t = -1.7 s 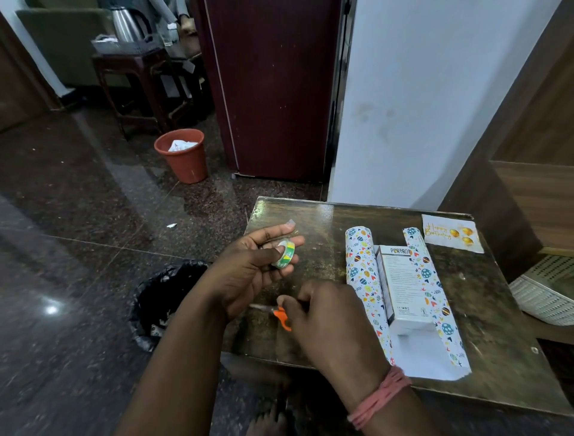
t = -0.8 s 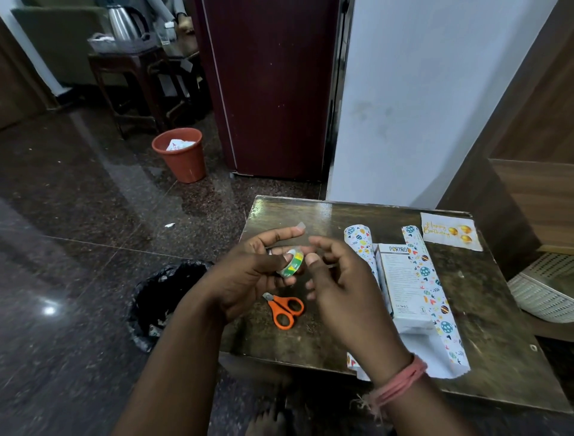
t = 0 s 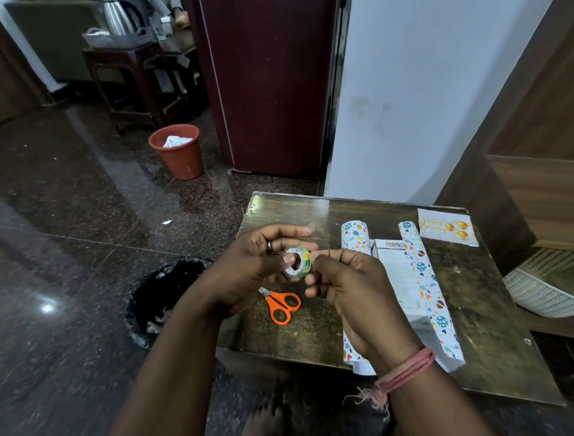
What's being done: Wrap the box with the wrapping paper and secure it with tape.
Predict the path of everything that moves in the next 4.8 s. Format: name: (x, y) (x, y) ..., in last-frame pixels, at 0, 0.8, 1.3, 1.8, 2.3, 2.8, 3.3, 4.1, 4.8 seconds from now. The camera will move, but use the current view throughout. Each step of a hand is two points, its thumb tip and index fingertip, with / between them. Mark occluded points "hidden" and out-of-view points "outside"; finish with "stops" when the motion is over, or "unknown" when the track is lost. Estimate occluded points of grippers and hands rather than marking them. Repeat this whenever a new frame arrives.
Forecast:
roll of clear tape: (298, 262) (269, 252) (263, 256) stops
colorful patterned wrapping paper: (420, 297) (420, 297) (420, 297) (420, 297) (468, 296) (466, 292) (467, 293) (478, 328) (410, 315)
white printed box: (399, 277) (399, 277) (399, 277) (399, 277) (415, 277) (417, 288) (414, 287) (416, 285) (409, 269)
small strip of clear tape: (310, 227) (334, 231) (351, 234) hidden hidden hidden hidden hidden hidden
left hand: (298, 259)/(307, 236) (261, 266)/(271, 224) (338, 254)/(354, 235) (352, 251)/(375, 233) (405, 260)/(404, 221) (399, 262)/(410, 240) (389, 271)/(398, 246) (432, 331)/(372, 232) (333, 286)/(339, 255)
right hand: (313, 260)/(307, 261) (335, 243)/(336, 242) (367, 233)/(360, 225) (431, 236)/(427, 240) (426, 240)/(412, 247) (417, 246)/(418, 255) (436, 243)/(419, 236) (447, 254)/(426, 245) (335, 274)/(342, 282)

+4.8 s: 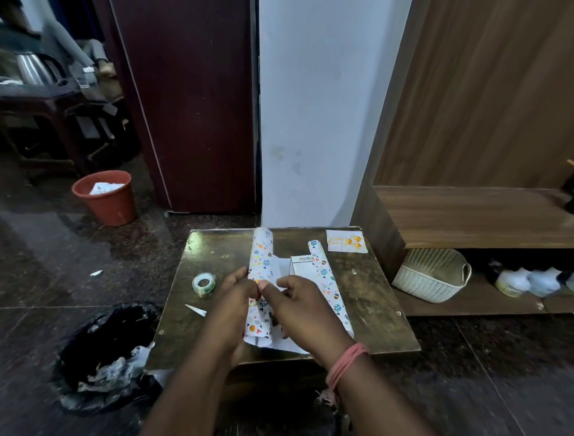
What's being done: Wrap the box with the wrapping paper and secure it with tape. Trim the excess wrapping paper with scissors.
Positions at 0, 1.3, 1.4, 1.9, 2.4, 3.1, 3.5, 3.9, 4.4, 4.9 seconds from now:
orange-handled scissors: (200, 312) (200, 312) (200, 312) (200, 312) (200, 312) (220, 317) (284, 308) (333, 278) (323, 243) (329, 258)
colorful patterned wrapping paper: (278, 283) (324, 275) (316, 273) (281, 258) (276, 254) (234, 244) (254, 255) (277, 283) (281, 279) (281, 284)
white printed box: (307, 271) hidden hidden (283, 286) hidden hidden hidden hidden hidden hidden
left hand: (257, 293)/(262, 270) (297, 280)/(295, 276) (295, 275)/(293, 272) (270, 258)/(285, 261) (257, 247)/(262, 247) (227, 236)/(238, 242) (241, 247)/(248, 248) (267, 268)/(262, 265) (253, 277)/(278, 256) (266, 282)/(277, 262)
right hand: (254, 281)/(265, 290) (341, 275)/(325, 264) (337, 275)/(319, 261) (348, 210)/(309, 231) (330, 250)/(315, 264) (223, 321)/(224, 315) (286, 308)/(285, 306) (332, 289)/(334, 299) (311, 244)/(302, 257) (319, 267)/(317, 276)

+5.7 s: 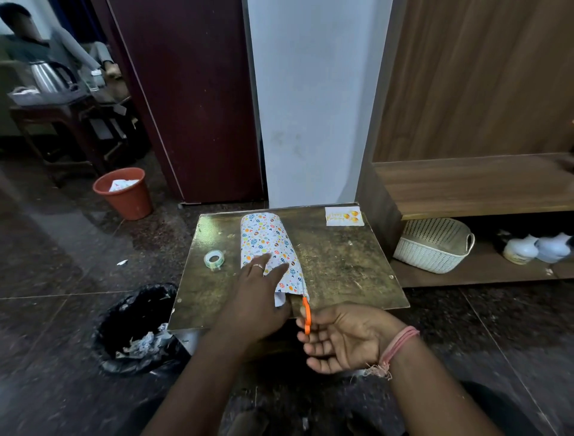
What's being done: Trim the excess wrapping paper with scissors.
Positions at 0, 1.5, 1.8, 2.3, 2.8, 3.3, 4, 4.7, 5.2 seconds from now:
orange-handled scissors: (306, 307) (308, 303) (307, 291) (304, 290) (302, 281) (299, 271) (296, 264) (290, 255) (291, 250)
left hand: (286, 300)/(284, 264) (286, 292)/(285, 267) (283, 289)/(286, 273) (284, 291)/(285, 277) (285, 290)/(285, 274) (283, 291)/(288, 274) (284, 288)/(287, 273) (285, 294)/(273, 251) (272, 246)/(265, 225)
right hand: (298, 321)/(297, 330) (303, 320)/(302, 326) (301, 304)/(300, 315) (298, 305)/(299, 316) (295, 296)/(298, 306) (293, 285)/(297, 298) (293, 281)/(297, 292) (285, 275)/(292, 287) (286, 272)/(293, 284)

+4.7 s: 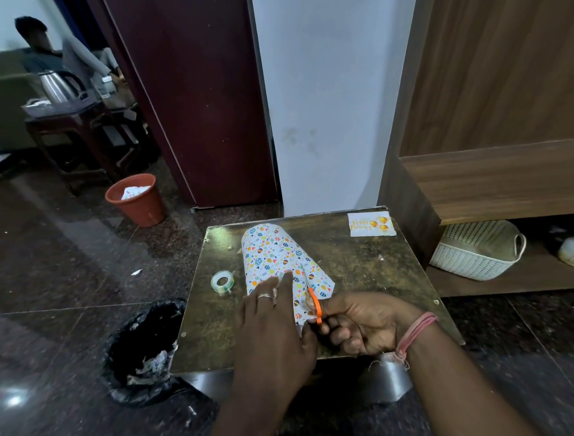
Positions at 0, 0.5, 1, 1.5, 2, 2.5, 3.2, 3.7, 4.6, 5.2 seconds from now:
orange-handled scissors: (313, 297) (315, 294) (312, 284) (309, 277) (307, 273) (303, 266) (304, 262) (302, 263) (310, 275) (309, 275)
colorful patterned wrapping paper: (280, 272) (284, 273) (281, 275) (278, 275) (276, 275) (275, 274) (276, 273) (280, 278) (286, 298) (286, 298)
left hand: (306, 330)/(290, 275) (289, 271)/(280, 242) (289, 277)/(287, 247) (290, 279)/(289, 248) (289, 278)/(289, 248) (288, 277)/(288, 248) (286, 278)/(287, 248) (289, 264)/(270, 233) (297, 290)/(290, 245) (296, 289)/(292, 244)
right hand: (306, 309)/(315, 323) (307, 305)/(317, 320) (303, 294)/(309, 310) (301, 290)/(311, 303) (300, 285)/(304, 296) (298, 278)/(299, 286) (298, 277)/(309, 286) (296, 276)/(304, 286) (305, 284)/(310, 301) (304, 285)/(309, 298)

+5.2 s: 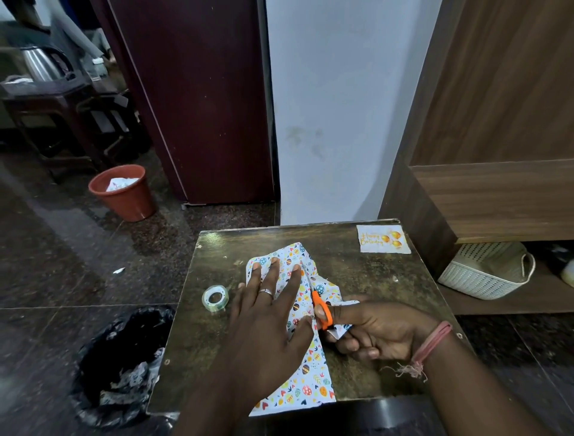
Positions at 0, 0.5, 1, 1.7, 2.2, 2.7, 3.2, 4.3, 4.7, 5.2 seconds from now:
orange-handled scissors: (319, 302) (316, 294) (311, 287) (309, 277) (312, 282) (316, 314) (354, 300) (359, 327) (362, 341) (362, 341)
colorful patterned wrapping paper: (291, 328) (289, 325) (287, 325) (285, 326) (286, 327) (284, 373) stops
small patterned paper scrap: hidden hidden hidden hidden (329, 270) (343, 298) (285, 253) (346, 272) (440, 251) (419, 267)
left hand: (305, 319)/(299, 263) (302, 320)/(300, 263) (303, 321)/(302, 267) (303, 321)/(302, 266) (302, 313)/(297, 265) (343, 323)/(340, 262) (251, 256)/(264, 242) (332, 268)/(335, 235) (383, 309)/(378, 260) (288, 258)/(298, 245)
right hand: (314, 315)/(318, 329) (317, 309)/(315, 320) (308, 302)/(310, 312) (307, 294)/(311, 302) (311, 300)/(312, 306) (322, 347)/(315, 335) (361, 321)/(371, 334) (333, 268)/(324, 240) (417, 251)/(414, 250) (419, 244)/(403, 254)

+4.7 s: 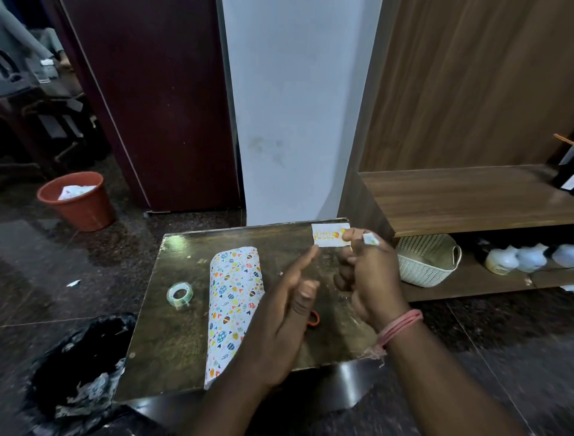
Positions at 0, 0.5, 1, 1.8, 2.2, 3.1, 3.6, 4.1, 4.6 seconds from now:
orange-handled scissors: (313, 318) (313, 318) (313, 318) (313, 318) (313, 318) (316, 294) (340, 322) stops
colorful patterned wrapping paper: (233, 310) (233, 310) (258, 305) (248, 310) (250, 294) (244, 298) (262, 301) (250, 279) (262, 294)
small patterned paper scrap: (370, 239) (359, 256) hidden hidden hidden (325, 263) (325, 263) hidden hidden
left hand: (314, 279)/(316, 245) (243, 248)/(252, 237) (275, 276)/(250, 254) (245, 265)/(219, 251) (238, 269)/(247, 271) (242, 273)/(242, 270) (260, 274)/(255, 267) (232, 248)/(243, 248) (262, 296)/(253, 276)
right hand: (352, 240)/(347, 238) (357, 236)/(345, 245) (340, 252)/(334, 255) (281, 267)/(300, 288) (283, 279)/(259, 277) (320, 284)/(328, 288) (325, 275)/(336, 286) (273, 282)/(284, 266) (281, 291)/(287, 275)

